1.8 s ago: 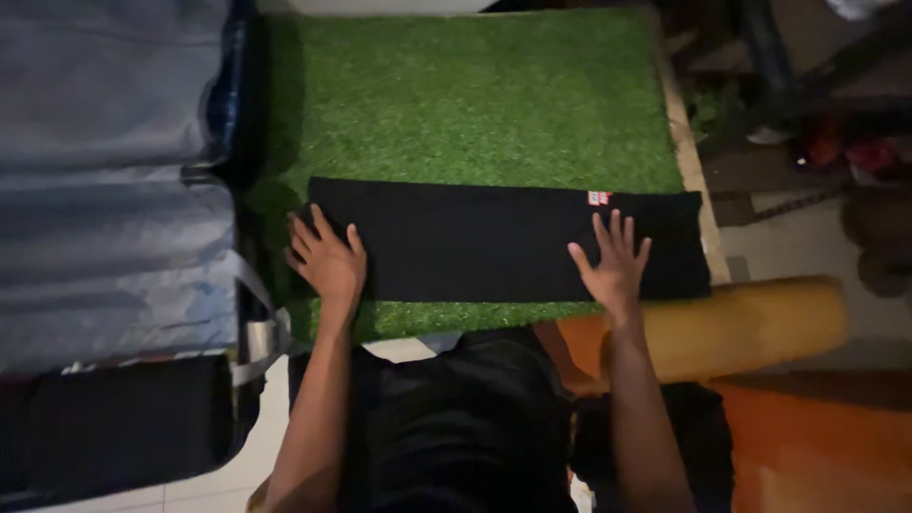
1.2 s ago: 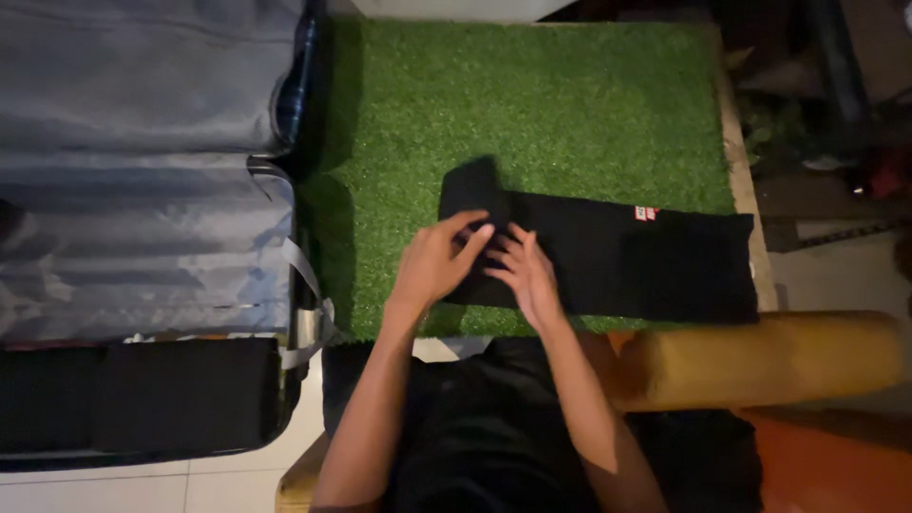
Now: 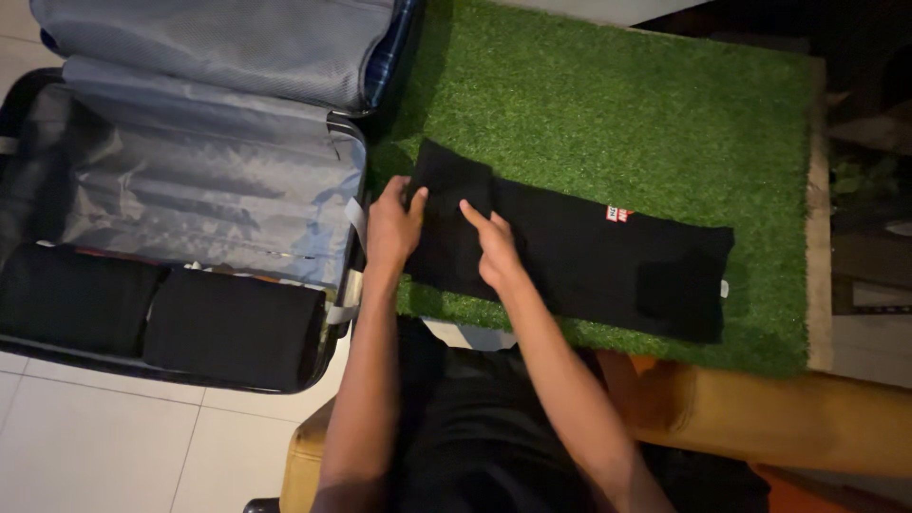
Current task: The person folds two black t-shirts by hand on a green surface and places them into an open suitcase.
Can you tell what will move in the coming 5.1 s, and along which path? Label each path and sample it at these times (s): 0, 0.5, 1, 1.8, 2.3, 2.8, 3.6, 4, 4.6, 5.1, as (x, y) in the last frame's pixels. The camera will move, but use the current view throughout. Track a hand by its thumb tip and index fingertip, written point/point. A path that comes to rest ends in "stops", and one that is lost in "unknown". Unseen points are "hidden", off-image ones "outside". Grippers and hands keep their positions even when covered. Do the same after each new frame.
black t-shirt with small red and white logo: (563, 256) (608, 245) (619, 253) (660, 257) (681, 248) (681, 248) (651, 252) (658, 231) (583, 143) (540, 192)
left hand: (423, 190)/(410, 182) (506, 193)/(500, 182) (555, 242)/(550, 209) (607, 264)/(608, 227) (643, 258)/(638, 222) (648, 273)/(647, 223) (711, 238)/(704, 197) (707, 188)/(689, 184) (477, 186)/(526, 163) (475, 252)/(486, 226)
right hand: (466, 210)/(466, 205) (594, 217)/(603, 213) (678, 234)/(698, 243) (775, 263)/(776, 270) (741, 247)/(771, 236) (740, 252)/(769, 224) (702, 328)/(729, 335) (708, 258)/(716, 263) (639, 203)/(640, 178) (587, 252)/(583, 261)

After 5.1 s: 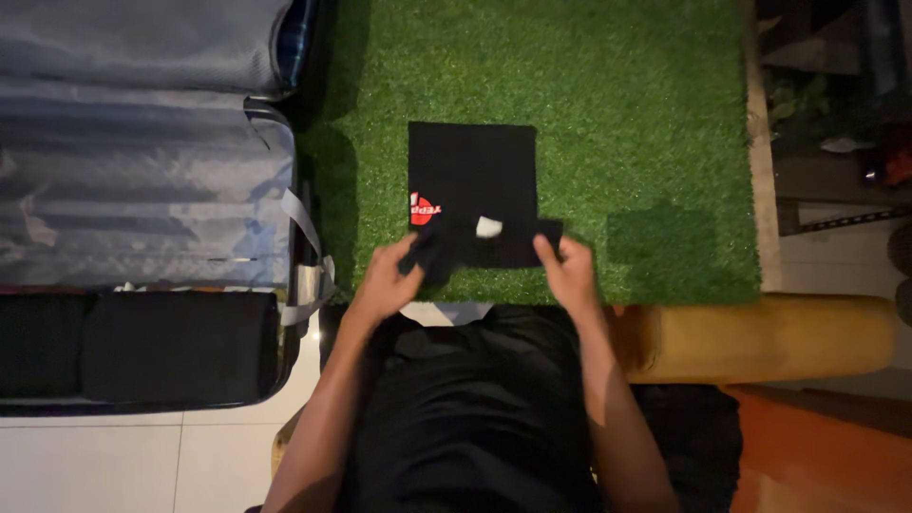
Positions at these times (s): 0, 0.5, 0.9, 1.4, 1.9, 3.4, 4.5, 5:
black t-shirt with small red and white logo: (475, 197) (469, 189) (470, 187) (464, 182) (464, 182) (465, 145) (350, 252) outside
left hand: (421, 261)/(430, 233) (414, 202)/(412, 227) (415, 198)/(401, 205) (490, 238)/(484, 201) (439, 261)/(447, 201) (415, 142)/(395, 136) (341, 325)/(309, 283) outside
right hand: (535, 246)/(532, 255) (525, 199)/(533, 233) (523, 198)/(529, 230) (493, 215)/(515, 182) (495, 258)/(492, 199) (519, 137)/(530, 149) (389, 277)/(370, 230) outside

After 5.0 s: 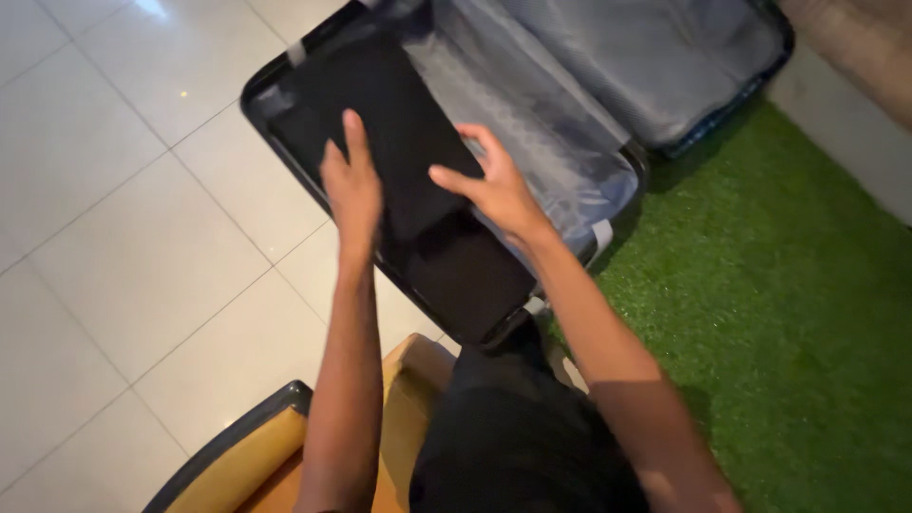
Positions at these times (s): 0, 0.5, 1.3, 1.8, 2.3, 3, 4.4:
black t-shirt with small red and white logo: (392, 143) (337, 144) (330, 162) stops
left hand: (353, 124)/(353, 134) (346, 121)/(299, 85) (366, 125)/(343, 100) (367, 134)/(350, 103) (369, 134)/(350, 108) (735, 471)/(747, 471) outside
right hand: (434, 178)/(444, 136) (380, 165)/(377, 123) (369, 262)/(362, 209) (369, 270)/(363, 225) (393, 273)/(387, 227) (751, 509)/(743, 480) outside

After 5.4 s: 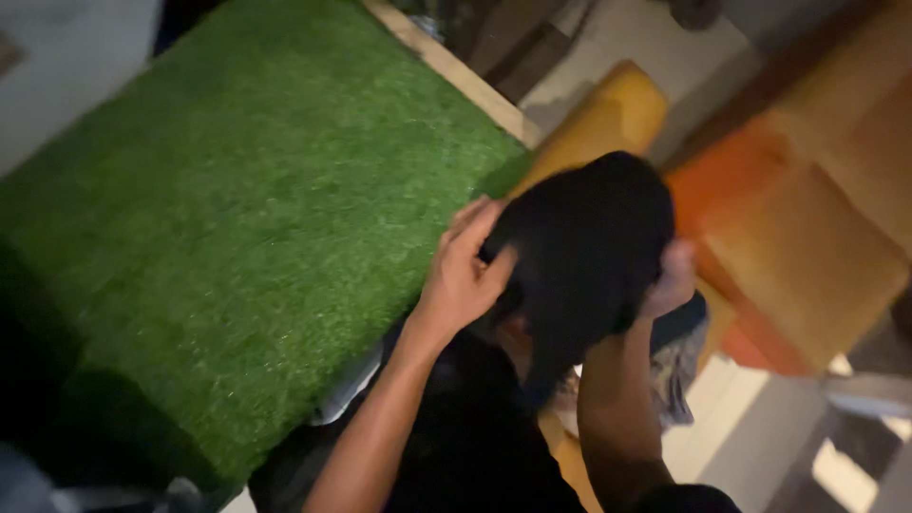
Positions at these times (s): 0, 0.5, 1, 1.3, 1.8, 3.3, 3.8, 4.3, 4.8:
black t-shirt with large pink graphic: (584, 256) (383, 184) (292, 189) (151, 252) (205, 329) outside (281, 196) (302, 216) (310, 223)
left hand: (517, 241)/(505, 201) (316, 214)/(303, 160) (183, 251)/(164, 229) outside (181, 315)/(185, 276) outside (232, 378)/(223, 354) (276, 435)/(277, 406) (212, 476)/(221, 443)
right hand: (652, 254)/(621, 182) (411, 248)/(416, 202) outside/(371, 18) outside (224, 322)/(191, 294) outside (463, 166)/(442, 154) (516, 176)/(494, 173) (517, 159)/(505, 151)

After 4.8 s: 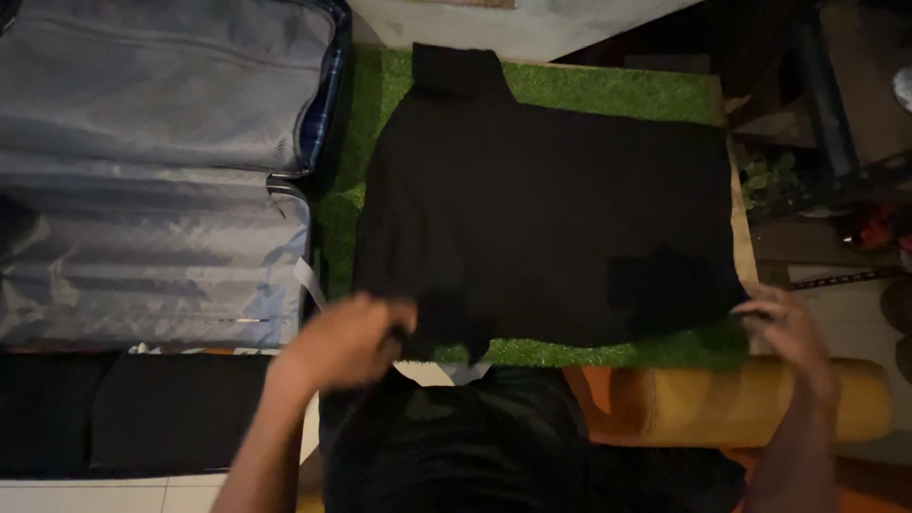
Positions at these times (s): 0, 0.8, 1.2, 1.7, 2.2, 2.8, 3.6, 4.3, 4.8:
black t-shirt with large pink graphic: (542, 225) (562, 183) (549, 190) (561, 227) (567, 225) (567, 225) (565, 225) (569, 221) (558, 229)
left hand: (390, 339)/(408, 322) (394, 215)/(377, 211) (362, 220)/(357, 216) (372, 282)/(349, 272) (400, 293)/(390, 276) (486, 277)/(477, 240) (594, 295)/(606, 268) (647, 253)/(640, 241) (640, 315)/(649, 278)
right hand: (748, 317)/(741, 302) (746, 267)/(756, 279) (758, 274)/(763, 285) (610, 262)/(619, 241) (445, 305)/(446, 268) (720, 274)/(716, 266) (775, 273)/(774, 265) (791, 253)/(803, 251) (686, 290)/(707, 258)

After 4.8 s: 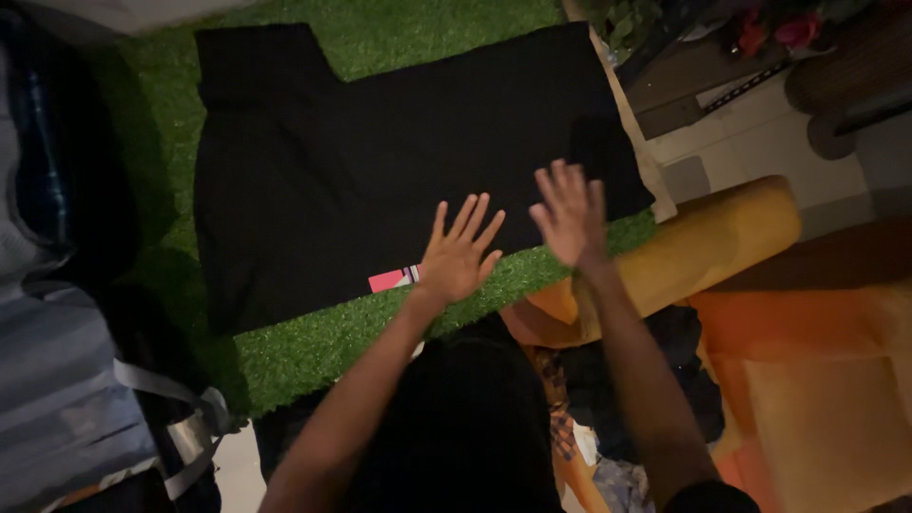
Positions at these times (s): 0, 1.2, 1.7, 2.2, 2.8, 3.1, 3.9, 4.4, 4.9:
left hand: (501, 251)/(499, 210) (266, 300)/(207, 287) (307, 283)/(278, 251) (306, 286)/(277, 256) (251, 296)/(225, 270) (242, 304)/(234, 290) (281, 270)/(256, 232) (278, 315)/(253, 261) (245, 306)/(250, 261)
right hand: (537, 209)/(547, 171) (534, 209)/(562, 187) (316, 168)/(336, 154) (323, 254)/(307, 246) (322, 277)/(308, 269) (317, 286)/(309, 281) (340, 257)/(341, 211) (545, 194)/(563, 166) (608, 206)/(621, 213)

